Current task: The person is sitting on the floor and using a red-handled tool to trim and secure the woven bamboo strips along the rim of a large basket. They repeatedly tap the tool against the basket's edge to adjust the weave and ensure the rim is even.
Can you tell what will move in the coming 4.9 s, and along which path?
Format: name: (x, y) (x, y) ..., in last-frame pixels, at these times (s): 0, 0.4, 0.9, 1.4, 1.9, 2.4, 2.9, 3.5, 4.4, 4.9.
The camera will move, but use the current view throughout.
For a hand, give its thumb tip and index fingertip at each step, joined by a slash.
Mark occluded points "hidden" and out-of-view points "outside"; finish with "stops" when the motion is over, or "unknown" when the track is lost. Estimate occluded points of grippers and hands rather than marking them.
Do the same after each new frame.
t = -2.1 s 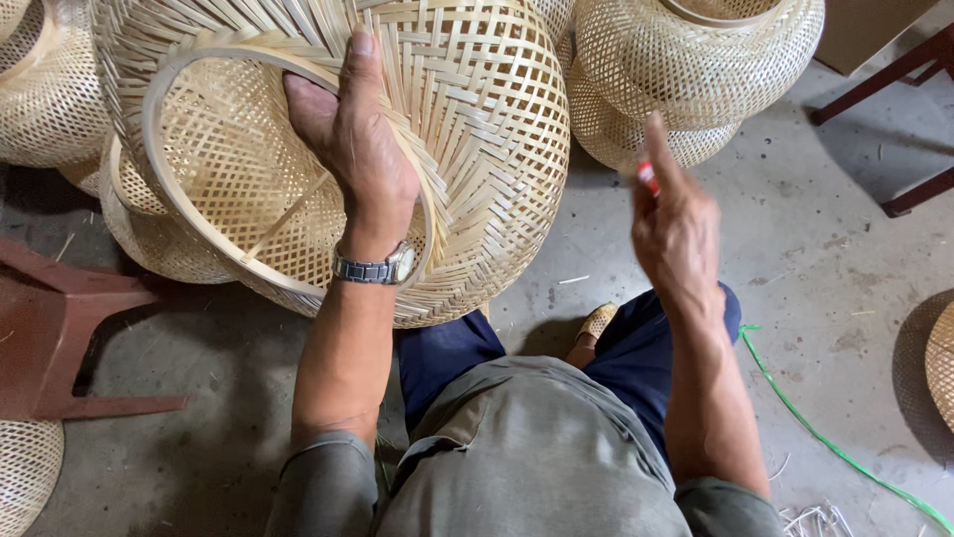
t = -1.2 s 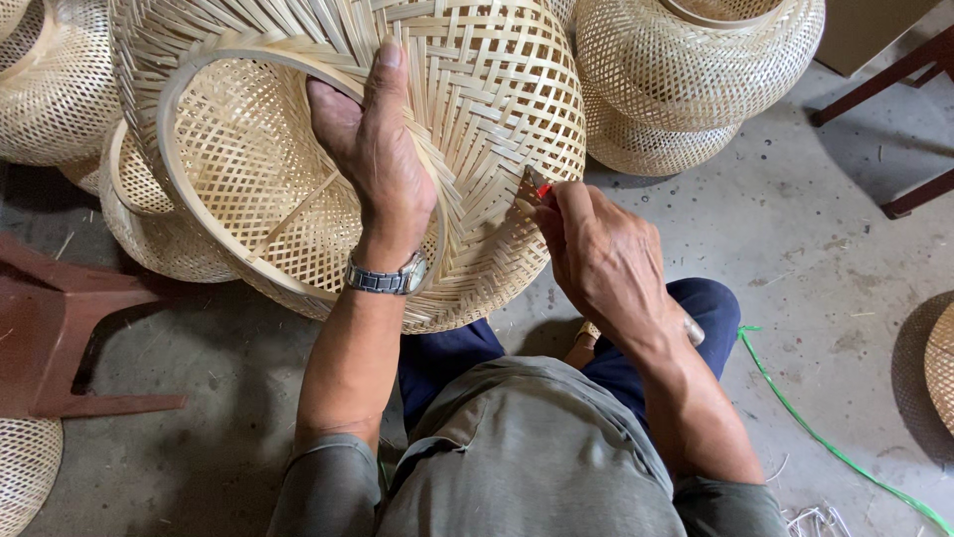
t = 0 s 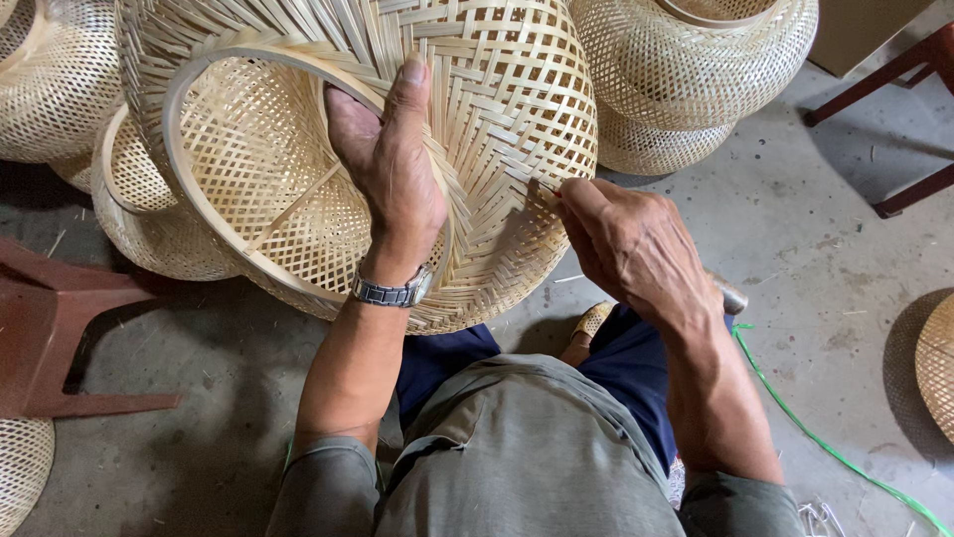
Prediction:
red-handled knife tool: (560, 197) (557, 197) (591, 208) (561, 211) (565, 209) (556, 216) (586, 216) (601, 228) (555, 235) (573, 240)
left hand: (413, 74)/(373, 42) (416, 79)/(367, 37) (410, 77)/(360, 29) (428, 101)/(381, 53) (446, 116)/(393, 61) (440, 115)/(405, 75) (453, 127)/(392, 69) (469, 157)/(420, 108) (510, 174)/(456, 134) (506, 171)/(463, 139)
right hand: (558, 207)/(584, 215) (555, 211)/(577, 214) (586, 214)/(584, 194) (554, 225)/(564, 212) (561, 226)/(588, 230) (548, 239)/(569, 231) (575, 226)/(584, 211) (578, 210)/(591, 187) (565, 229)/(561, 189) (560, 226)/(567, 188)

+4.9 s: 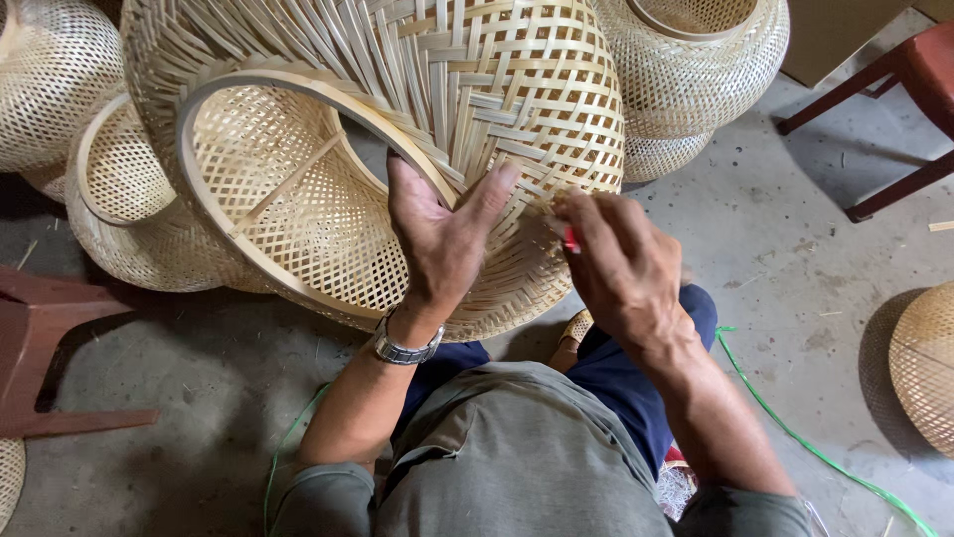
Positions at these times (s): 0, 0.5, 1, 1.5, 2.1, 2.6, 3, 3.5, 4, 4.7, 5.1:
large woven bamboo basket: (373, 148) (377, 147) (383, 149) (384, 139) (385, 141) (392, 137) (400, 143) (422, 144) (376, 110) (376, 130) (382, 142)
red-handled knife tool: (572, 240) (548, 232) (559, 240) (602, 257) (609, 232) (608, 238) (609, 238) (638, 241) (630, 237) (620, 259) (602, 243)
left hand: (508, 172)/(464, 139) (478, 171)/(457, 136) (495, 169)/(476, 160) (479, 150)/(466, 172) (497, 164)/(462, 141) (495, 147)/(471, 153) (493, 161)/(473, 159) (497, 157)/(453, 180) (518, 159)/(476, 205) (520, 173)/(520, 158) (516, 169)/(516, 173)
right hand: (559, 226)/(567, 189) (554, 235)/(549, 189) (545, 238)/(552, 197) (573, 240)/(585, 198) (554, 221)/(577, 186) (552, 230)/(580, 187) (556, 227)/(582, 182) (583, 225)/(612, 185) (617, 231)/(621, 189) (577, 246)/(589, 208) (552, 227)/(568, 189)

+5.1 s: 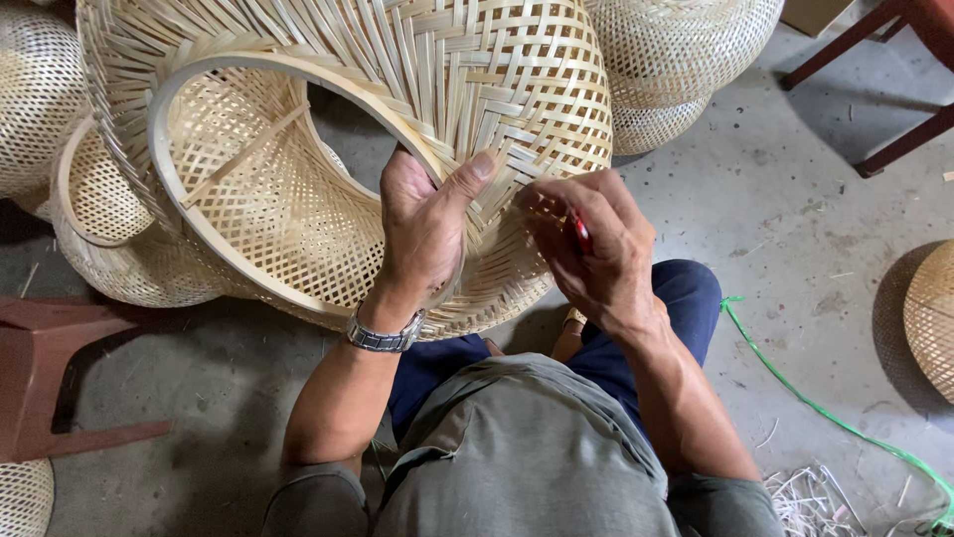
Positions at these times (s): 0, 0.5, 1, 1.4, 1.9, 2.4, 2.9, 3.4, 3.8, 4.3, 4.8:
red-handled knife tool: (581, 230) (561, 235) (566, 226) (622, 227) (575, 231) (570, 226) (605, 238) (598, 227) (583, 229) stops
left hand: (487, 160)/(489, 164) (481, 157)/(483, 143) (485, 160)/(482, 153) (460, 150)/(463, 129) (476, 162)/(473, 136) (494, 169)/(486, 158) (495, 166)/(480, 176) (490, 168)/(485, 142) (499, 182)/(491, 194) (519, 186)/(509, 174) (518, 187)/(509, 177)
right hand: (531, 217)/(542, 177) (532, 223)/(536, 179) (522, 219)/(531, 181) (569, 211)/(590, 174) (545, 211)/(543, 172) (539, 210)/(538, 181) (567, 210)/(570, 185) (572, 226)/(591, 187) (570, 238)/(592, 238) (570, 230)/(602, 244) (564, 232)/(601, 245)

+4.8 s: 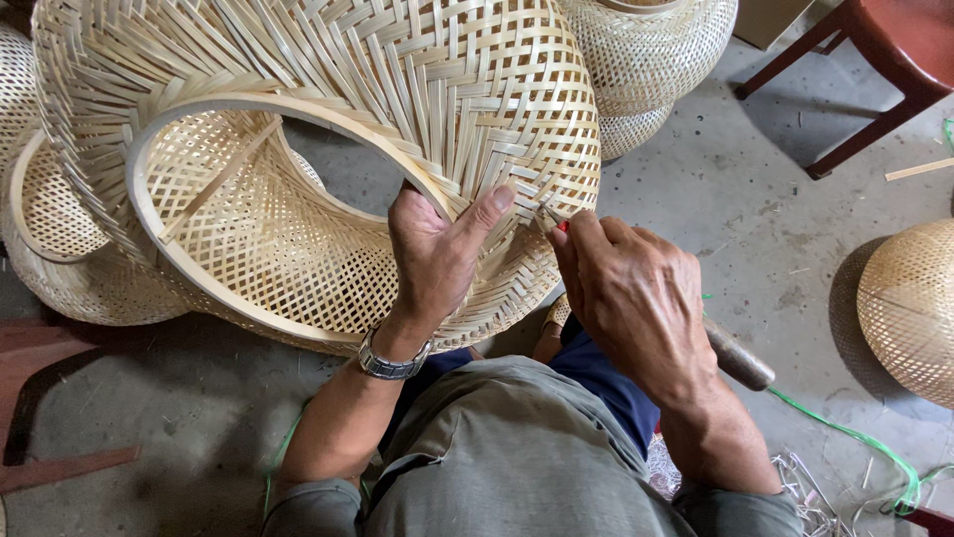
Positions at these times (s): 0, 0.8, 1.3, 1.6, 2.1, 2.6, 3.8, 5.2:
large woven bamboo basket: (317, 149) (302, 149) (297, 144) (310, 148) (354, 163) (363, 166) (353, 169) (341, 168)
red-handled knife tool: (565, 227) (569, 214) (589, 213) (574, 218) (608, 227) (598, 254) (560, 261) (530, 272)
left hand: (503, 192)/(493, 182) (515, 191)/(514, 195) (482, 189)/(469, 219) (458, 175)/(438, 218) (447, 197)/(455, 187) (456, 184)/(459, 169) (475, 205)/(489, 202) (499, 233)/(517, 213)
right hand: (549, 236)/(585, 248) (555, 223)/(589, 240) (570, 219)/(597, 223) (557, 230)/(586, 168) (552, 217)/(577, 188) (541, 249)/(552, 205) (547, 254)/(547, 221) (550, 258)/(554, 224)

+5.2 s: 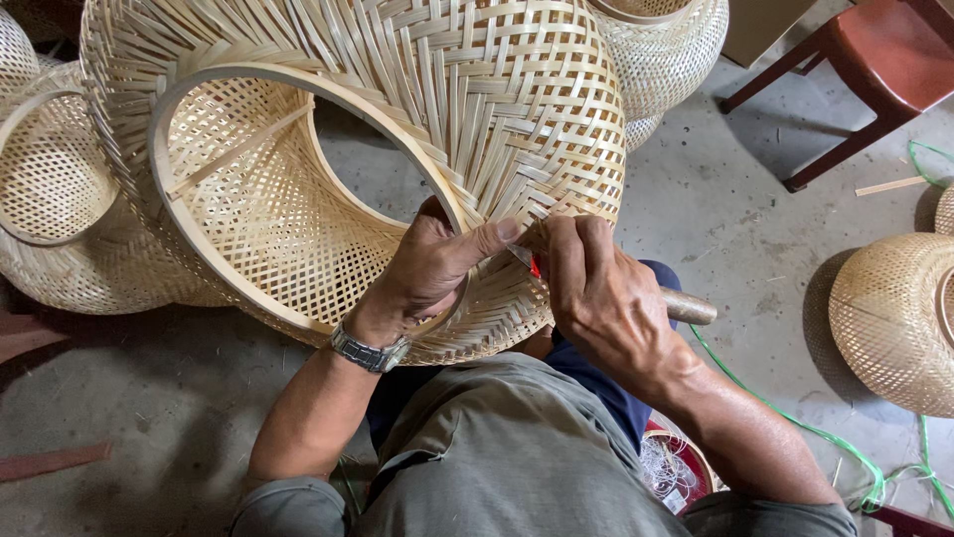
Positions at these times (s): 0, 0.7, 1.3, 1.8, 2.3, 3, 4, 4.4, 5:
large woven bamboo basket: (353, 161) (350, 162) (352, 163) (357, 162) (348, 161) (362, 160) (374, 159) stops
red-handled knife tool: (538, 268) (600, 289) (591, 269) (582, 269) (579, 260) (648, 244) (598, 271) (582, 272) (571, 278)
left hand: (511, 229)/(526, 211) (497, 221)/(505, 229) (496, 224)/(508, 201) (499, 224)/(515, 200) (497, 223)/(512, 189) (481, 213)/(471, 233) (494, 186)/(447, 233) (493, 192)/(454, 234) (493, 192)/(442, 227)
right hand: (557, 256)/(562, 222) (571, 260)/(578, 235) (561, 251)/(564, 224) (550, 250)/(546, 222) (547, 247)/(534, 213) (604, 220)/(623, 178) (572, 242)/(581, 219) (588, 250)/(582, 214) (572, 257)/(575, 217)

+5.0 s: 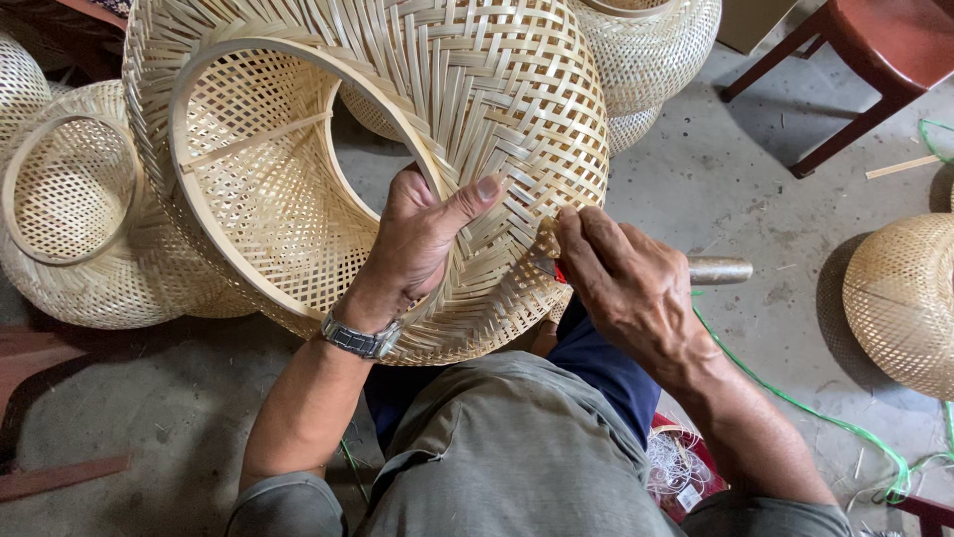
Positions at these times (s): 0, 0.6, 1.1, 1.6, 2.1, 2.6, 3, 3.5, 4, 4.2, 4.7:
large woven bamboo basket: (365, 161) (369, 160) (368, 163) (367, 163) (366, 163) (361, 162) (365, 160) (392, 156) (335, 147) (327, 151) (325, 154)
red-handled knife tool: (562, 272) (634, 256) (607, 264) (594, 254) (582, 258) (581, 250) (678, 190) (643, 206) (576, 234) (562, 232) (549, 247)
left hand: (481, 188)/(433, 225) (475, 188)/(442, 228) (477, 199)/(426, 247) (490, 206)/(452, 249) (489, 212)/(444, 264) (492, 210)/(455, 255) (488, 222)/(446, 275) (473, 135)/(430, 57) (483, 174)/(395, 93) (487, 184)/(417, 102) (487, 190)/(415, 116)
right hand: (564, 250)/(563, 210) (586, 232)/(613, 198) (554, 246)/(566, 211) (546, 237)/(552, 208) (535, 243)/(538, 202) (532, 242)/(539, 205) (611, 194)/(676, 114) (581, 217)/(617, 129) (549, 208)/(555, 178) (536, 220)/(544, 181) (544, 229)/(541, 185)

